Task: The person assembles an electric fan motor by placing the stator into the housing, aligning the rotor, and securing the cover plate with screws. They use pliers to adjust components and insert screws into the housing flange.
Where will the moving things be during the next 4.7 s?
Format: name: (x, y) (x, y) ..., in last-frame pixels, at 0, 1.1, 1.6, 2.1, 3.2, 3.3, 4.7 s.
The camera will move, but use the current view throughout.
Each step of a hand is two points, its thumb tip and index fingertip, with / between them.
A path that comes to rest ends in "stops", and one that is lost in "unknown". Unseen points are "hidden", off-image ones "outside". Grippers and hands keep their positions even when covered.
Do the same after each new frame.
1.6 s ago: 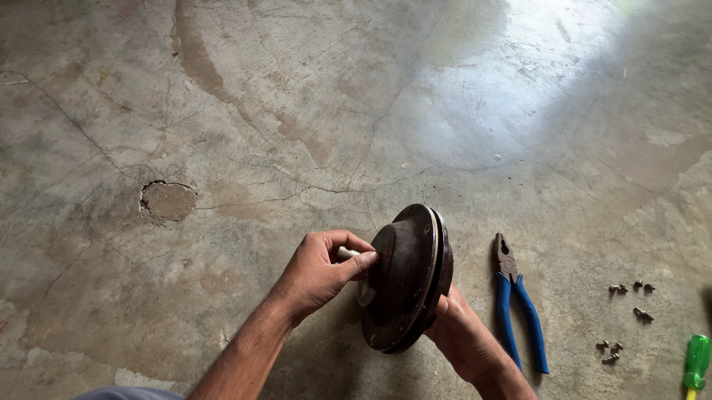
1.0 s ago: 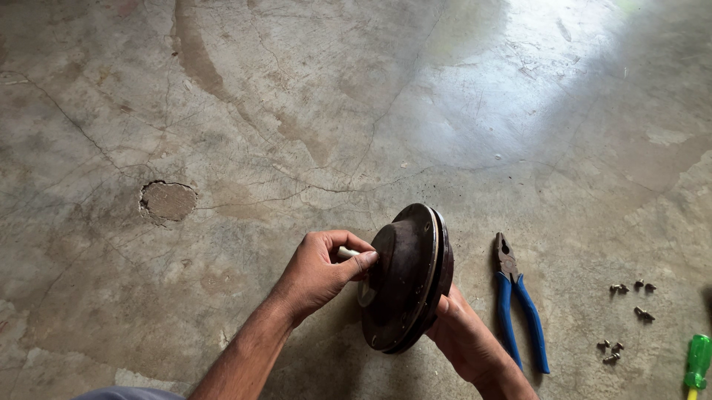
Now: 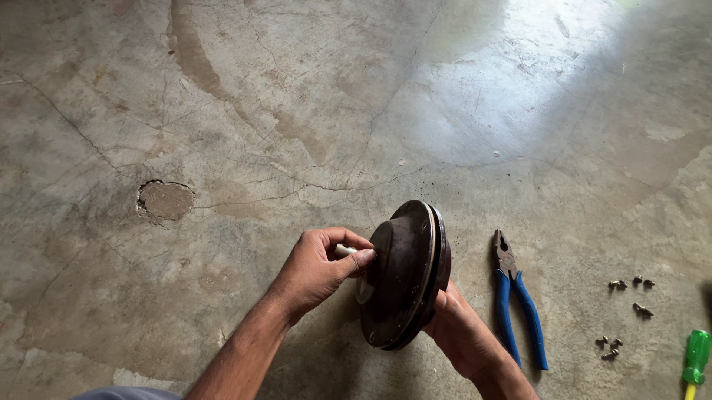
right hand: (440, 289)/(402, 269) (434, 287)/(407, 255) (443, 294)/(404, 270) (460, 289)/(424, 280) (473, 265)/(430, 256) (471, 266)/(426, 257) (446, 278)/(434, 242)

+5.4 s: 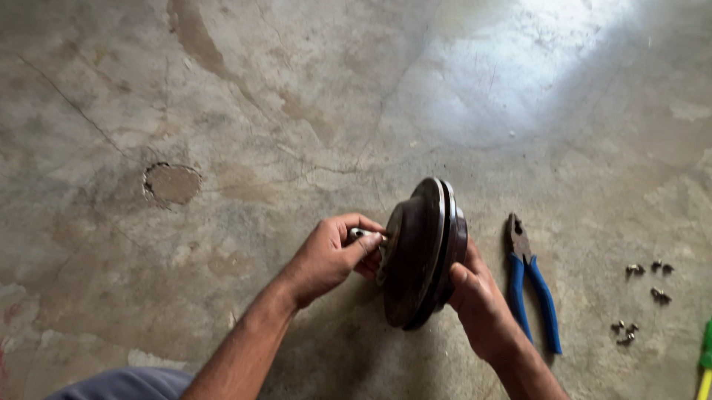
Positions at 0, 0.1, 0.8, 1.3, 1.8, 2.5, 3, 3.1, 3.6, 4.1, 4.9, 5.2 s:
dark brown round fan motor housing: (424, 253) (424, 254) (426, 247) (416, 259) (413, 261) (411, 262) (415, 251) (416, 253) (416, 254) (410, 256) (404, 262) (404, 263)
left hand: (376, 236)/(386, 240) (377, 236)/(387, 240) (376, 232)/(386, 236) (387, 238)/(387, 237) (393, 245)/(393, 246) (407, 255)/(415, 244) (363, 219)/(358, 207) (366, 221)/(363, 209) (367, 225)/(364, 220) (363, 246)/(349, 237) (349, 265)/(344, 266) (341, 271)/(334, 274)
right hand: (461, 266)/(437, 233) (460, 267)/(437, 233) (459, 265)/(442, 224) (473, 255)/(412, 255) (479, 252)/(420, 258) (469, 255)/(449, 268) (476, 274)/(480, 250) (472, 275)/(481, 254) (474, 270)/(480, 247) (481, 264)/(474, 266) (488, 268)/(480, 256) (489, 274)/(484, 257)

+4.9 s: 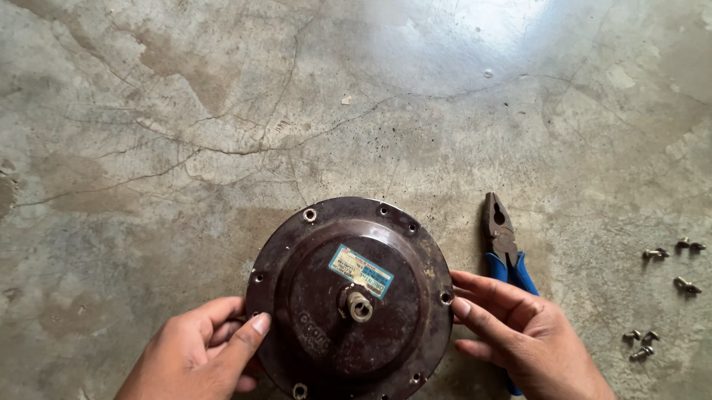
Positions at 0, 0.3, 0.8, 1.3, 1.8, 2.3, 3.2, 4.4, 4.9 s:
left hand: (264, 321)/(264, 313) (257, 325)/(254, 321) (279, 332)/(277, 330) (259, 282)/(261, 257) (254, 291)/(258, 259) (256, 278)/(261, 266) (249, 277)/(251, 302) (254, 274)/(258, 290) (250, 271)/(245, 306)
right hand: (468, 305)/(457, 281) (469, 314)/(463, 281) (471, 305)/(462, 277) (470, 300)/(460, 283) (463, 292)/(451, 275) (457, 310)/(449, 276) (454, 313)/(451, 275) (449, 327)/(446, 281) (443, 331)/(443, 280)

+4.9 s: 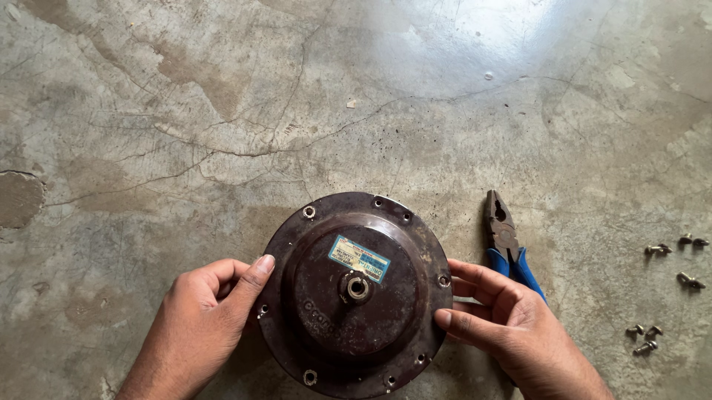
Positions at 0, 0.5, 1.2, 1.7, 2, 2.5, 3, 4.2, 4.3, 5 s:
left hand: (267, 260)/(263, 293) (272, 262)/(265, 295) (271, 264)/(274, 272) (272, 265)/(277, 276) (274, 265)/(276, 279) (277, 266)/(275, 280) (277, 269)/(273, 277) (278, 265)/(282, 278) (280, 266)/(287, 276) (275, 263)/(289, 263)
right hand: (446, 316)/(448, 271) (444, 322)/(443, 269) (440, 320)/(441, 267) (444, 301)/(442, 277) (445, 298)/(446, 278) (445, 296)/(439, 280) (449, 294)/(441, 286) (444, 297)/(442, 283) (444, 296)/(443, 284) (444, 294)/(432, 288)

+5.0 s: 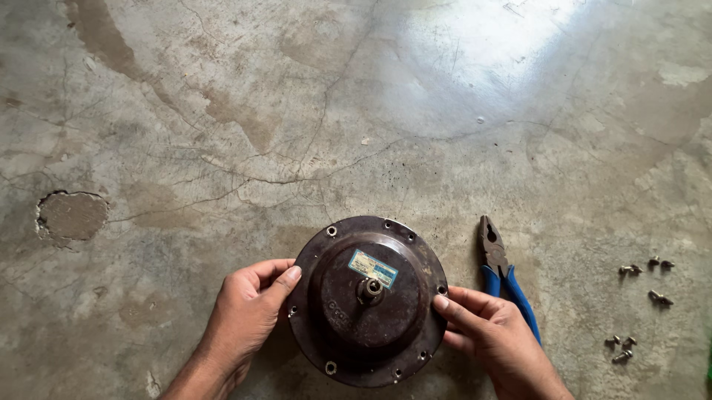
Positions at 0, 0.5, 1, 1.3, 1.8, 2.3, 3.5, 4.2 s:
dark brown round fan motor housing: (367, 301) (371, 296) (367, 299) (362, 293) (363, 293) (364, 292) (364, 287) (363, 286)
blue-handled pliers: (502, 280) (501, 278) (481, 278) (475, 277) (457, 289) (464, 277) (457, 279) (472, 267)
left hand: (297, 265)/(307, 267) (295, 261)/(296, 261) (378, 312)/(293, 235) (352, 285)/(282, 219) (365, 305)/(313, 236) (350, 304)/(298, 235) (297, 262)/(300, 256) (288, 291)/(292, 285)
right hand: (440, 295)/(430, 291) (478, 310)/(517, 262) (488, 293)/(481, 254) (474, 315)/(479, 246) (451, 319)/(449, 266) (460, 301)/(461, 252) (460, 309)/(456, 263) (476, 299)/(477, 251)

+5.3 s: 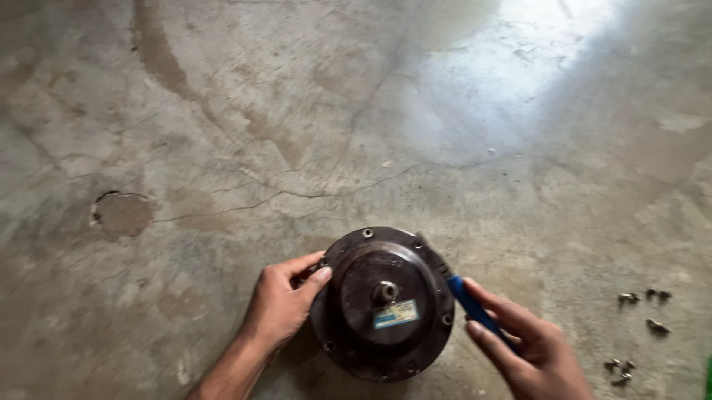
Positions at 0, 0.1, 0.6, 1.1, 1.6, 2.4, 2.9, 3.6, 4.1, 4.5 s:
blue-handled pliers: (467, 299) (466, 290) (470, 288) (470, 286) (472, 293) (468, 295) (470, 295) (494, 287) (483, 290) (479, 290)
left hand: (330, 267)/(326, 249) (328, 267)/(328, 251) (321, 265)/(306, 238) (326, 270)/(327, 247) (328, 270)/(329, 246) (325, 272)/(323, 255) (328, 272)/(326, 253) (327, 268)/(324, 256) (326, 267)/(316, 243) (420, 338)/(355, 236)
right hand: (468, 319)/(465, 276) (469, 317)/(468, 279) (480, 322)/(480, 280) (476, 321)/(473, 276) (479, 326)/(476, 285) (474, 320)/(473, 283) (477, 332)/(474, 295) (481, 310)/(494, 278) (471, 330)/(493, 271) (489, 333)/(475, 271)

